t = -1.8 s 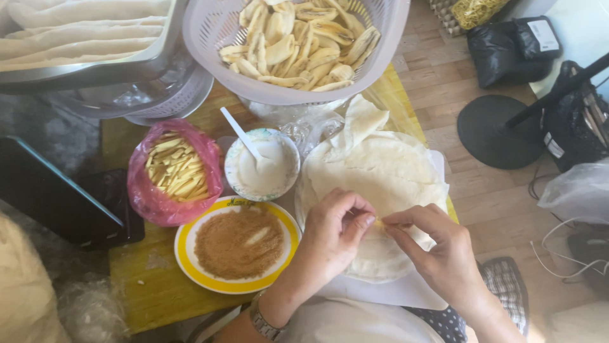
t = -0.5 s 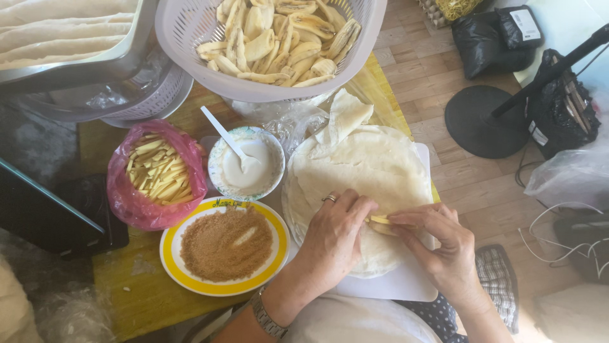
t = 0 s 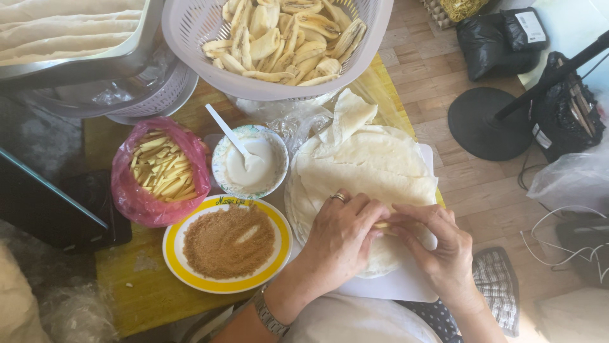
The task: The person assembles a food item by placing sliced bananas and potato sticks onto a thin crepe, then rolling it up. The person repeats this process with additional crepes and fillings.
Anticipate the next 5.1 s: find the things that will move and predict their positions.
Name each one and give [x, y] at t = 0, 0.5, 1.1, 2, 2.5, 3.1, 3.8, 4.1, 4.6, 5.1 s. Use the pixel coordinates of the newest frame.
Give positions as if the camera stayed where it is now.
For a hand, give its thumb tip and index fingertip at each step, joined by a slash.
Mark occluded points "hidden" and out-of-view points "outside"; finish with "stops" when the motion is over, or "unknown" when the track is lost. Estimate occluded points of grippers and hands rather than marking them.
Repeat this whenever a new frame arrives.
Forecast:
thick yellow potato stick: [382, 225] [395, 221] [397, 221] [369, 227] stops
thin yellow potato stick: hidden hidden hidden hidden hidden hidden [264, 181] [347, 218] [336, 215] [332, 213]
left hand: [372, 232]/[383, 216] [375, 230]/[388, 217] [377, 230]/[386, 224] [229, 192]/[240, 169] [157, 176]/[151, 162] [156, 176]/[153, 164] [245, 188]/[247, 180] [327, 218]/[334, 212] [311, 219]/[326, 209] [133, 175]/[133, 161]
right hand: [396, 231]/[399, 206] [405, 231]/[410, 209] [407, 231]/[410, 209] [375, 234]/[381, 202] [378, 239]/[387, 198] [382, 240]/[394, 194] [378, 239]/[387, 194] [358, 240]/[361, 199] [353, 230]/[347, 216] [348, 228]/[346, 215]

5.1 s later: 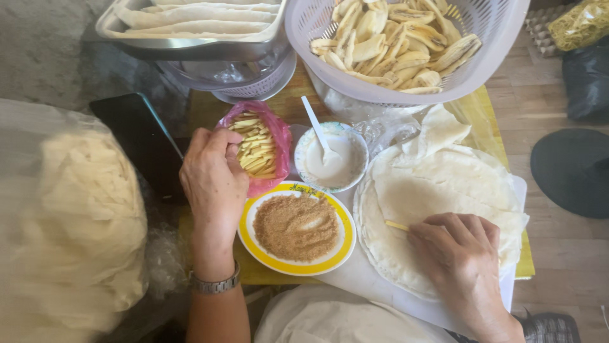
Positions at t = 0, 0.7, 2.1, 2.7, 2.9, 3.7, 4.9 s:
thin yellow potato stick: [398, 226] [397, 224] [386, 225] stops
thin yellow potato stick: hidden hidden hidden hidden hidden [407, 232] [426, 237]
left hand: [233, 149]/[236, 137] [254, 154]/[250, 145] [252, 140]/[254, 136] [394, 233]/[408, 224] [408, 242]/[425, 232] [384, 230]/[394, 222] [373, 30]/outside
right hand: [415, 244]/[416, 231] [413, 238]/[415, 228] [452, 249]/[460, 224] [427, 253]/[438, 226] [427, 253]/[438, 228] [414, 247]/[419, 229] [477, 239]/[485, 213]

